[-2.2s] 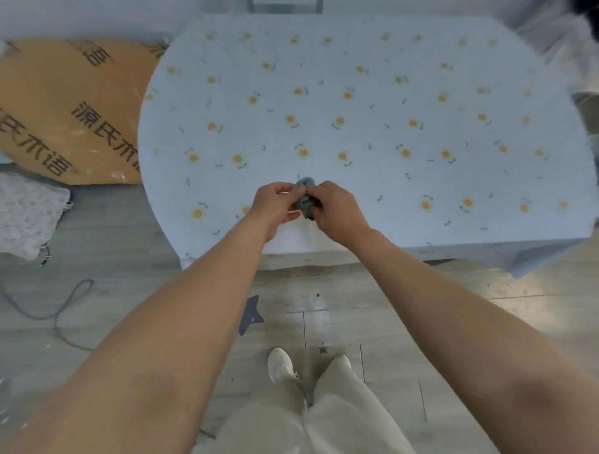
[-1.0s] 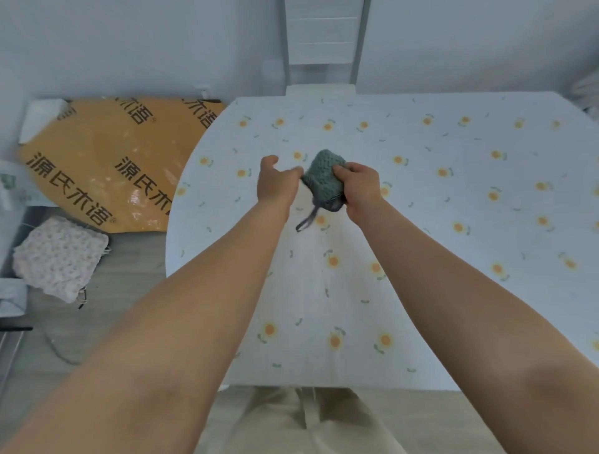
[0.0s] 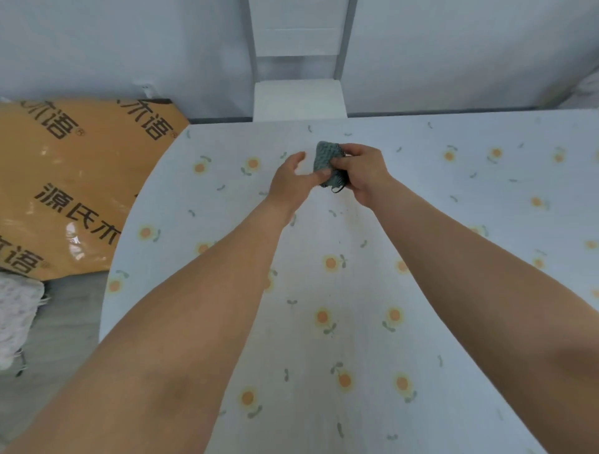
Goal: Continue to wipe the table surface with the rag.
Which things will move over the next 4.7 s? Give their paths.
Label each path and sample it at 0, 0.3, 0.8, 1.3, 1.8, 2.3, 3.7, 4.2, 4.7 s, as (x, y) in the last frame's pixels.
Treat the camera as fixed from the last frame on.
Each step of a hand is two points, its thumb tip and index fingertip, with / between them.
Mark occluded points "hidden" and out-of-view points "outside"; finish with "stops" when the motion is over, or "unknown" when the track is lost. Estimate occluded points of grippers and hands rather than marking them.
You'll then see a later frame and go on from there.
gray-green rag with hanging loop: (328, 163) (372, 115) (304, 133) (255, 141) (254, 168) (266, 180) (390, 221) (397, 251) (380, 250)
left hand: (327, 172)/(303, 160) (290, 214)/(270, 152) (290, 212)/(262, 151) (283, 229)/(251, 169) (283, 228)/(248, 179) (283, 251)/(245, 193) (278, 285)/(241, 236) (276, 327)/(239, 266) (269, 357)/(232, 291)
right hand: (334, 164)/(333, 152) (378, 120)/(373, 125) (319, 148)/(314, 146) (262, 156)/(259, 156) (260, 188)/(256, 183) (273, 198)/(267, 191) (388, 239)/(384, 231) (396, 273)/(396, 256) (372, 270)/(368, 250)

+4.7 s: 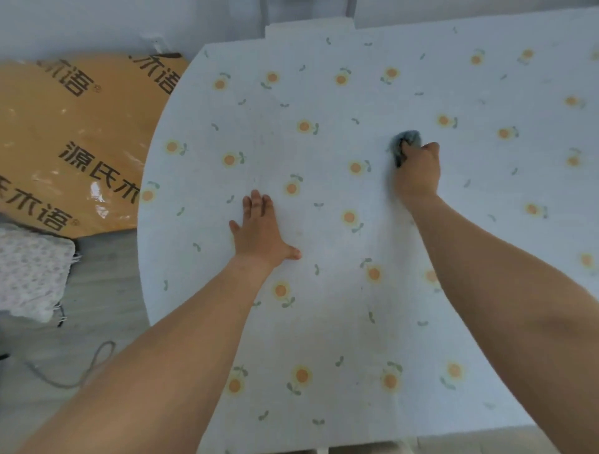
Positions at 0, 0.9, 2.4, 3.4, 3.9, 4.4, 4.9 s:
gray-green rag with hanging loop: (406, 144) (297, 228) (362, 251) (447, 312) (435, 353) (430, 386) (414, 414)
left hand: (299, 255)/(260, 195) (308, 290)/(259, 230) (313, 347)/(263, 292) (323, 401)/(278, 347) (313, 422)/(269, 364) (311, 437)/(268, 378) (307, 440)/(269, 377)
right hand: (399, 165)/(393, 149) (308, 244)/(293, 240) (365, 278)/(359, 258) (437, 342)/(432, 312) (438, 385)/(435, 353) (432, 418)/(428, 387) (408, 444)/(412, 415)

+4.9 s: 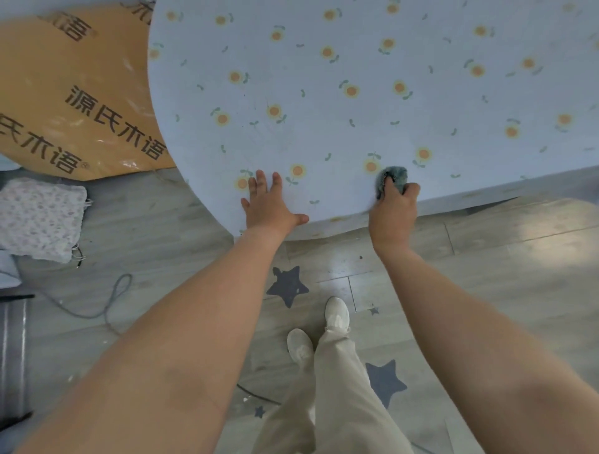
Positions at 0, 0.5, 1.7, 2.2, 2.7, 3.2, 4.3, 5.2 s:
gray-green rag with hanging loop: (392, 179) (305, 186) outside outside outside outside outside (273, 11)
left hand: (306, 216)/(271, 170) (299, 203)/(282, 163) outside (213, 3)/outside (213, 2)/outside (214, 22)/outside (212, 53)/(179, 16) (228, 94)/(189, 47)
right hand: (390, 205)/(391, 184) (314, 192)/(311, 166) outside outside outside outside (212, 16)/(206, 8) (270, 33)/(272, 26)

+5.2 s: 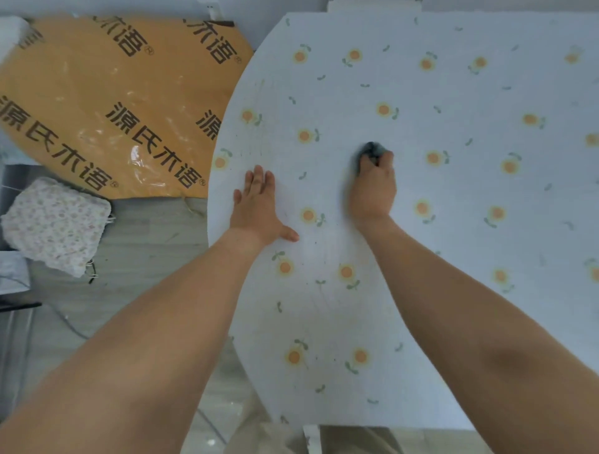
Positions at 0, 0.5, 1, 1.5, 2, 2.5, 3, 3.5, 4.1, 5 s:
gray-green rag with hanging loop: (372, 153) (386, 180) (390, 210) (404, 253) (418, 293) (405, 344) (424, 391) (388, 411) (287, 381) (279, 61)
left hand: (298, 237)/(263, 171) (278, 289)/(239, 222) (278, 291)/(240, 233) (284, 338)/(248, 268) (292, 374)/(257, 300) (299, 404)/(260, 331) (303, 430)/(266, 369) (297, 418)/(269, 367) (284, 401)/(276, 398) (254, 132)/(226, 68)
right hand: (362, 178)/(365, 164) (381, 204)/(376, 196) (388, 235)/(382, 227) (399, 273)/(398, 259) (407, 316)/(408, 299) (394, 366)/(393, 348) (412, 414)/(410, 394) (384, 441)/(377, 418) (302, 389)/(298, 359) (282, 67)/(278, 59)

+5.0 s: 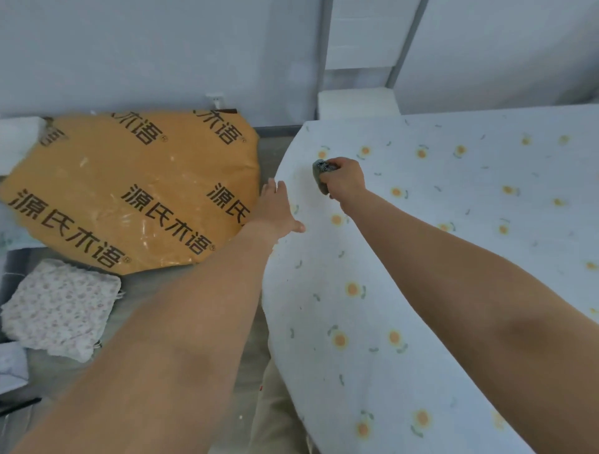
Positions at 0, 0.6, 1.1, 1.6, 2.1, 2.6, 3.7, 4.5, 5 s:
gray-green rag with hanging loop: (323, 174) (319, 115) (297, 140) (267, 183) (272, 193) (260, 215) (332, 221) (295, 281) (322, 295)
left hand: (306, 227)/(277, 178) (295, 204)/(283, 157) (293, 202)/(278, 166) (289, 233)/(270, 194) (280, 258)/(257, 219) (277, 259)/(260, 229) (299, 345)/(263, 292) (298, 346)/(267, 305) (303, 393)/(272, 340)
right hand: (326, 179)/(322, 172) (321, 125)/(320, 122) (296, 152)/(294, 149) (274, 195)/(266, 187) (282, 209)/(269, 197) (277, 226)/(260, 219) (338, 234)/(330, 221) (301, 294)/(292, 279) (330, 312)/(314, 291)

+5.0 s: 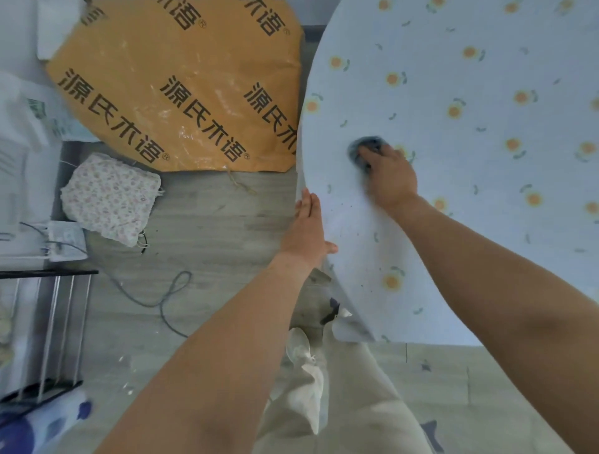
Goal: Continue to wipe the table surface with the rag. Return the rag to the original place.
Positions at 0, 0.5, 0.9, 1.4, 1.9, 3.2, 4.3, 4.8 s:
gray-green rag with hanging loop: (367, 152) (396, 174) (377, 221) (423, 244) (425, 289) outside outside outside
left hand: (335, 243)/(309, 190) (343, 271)/(313, 217) (347, 285)/(315, 225) (355, 299)/(338, 240) (360, 300)/(340, 244) outside outside outside
right hand: (374, 171)/(359, 149) (405, 194)/(395, 172) (390, 241)/(373, 221) (426, 268)/(419, 238) (423, 309)/(420, 287) outside outside outside

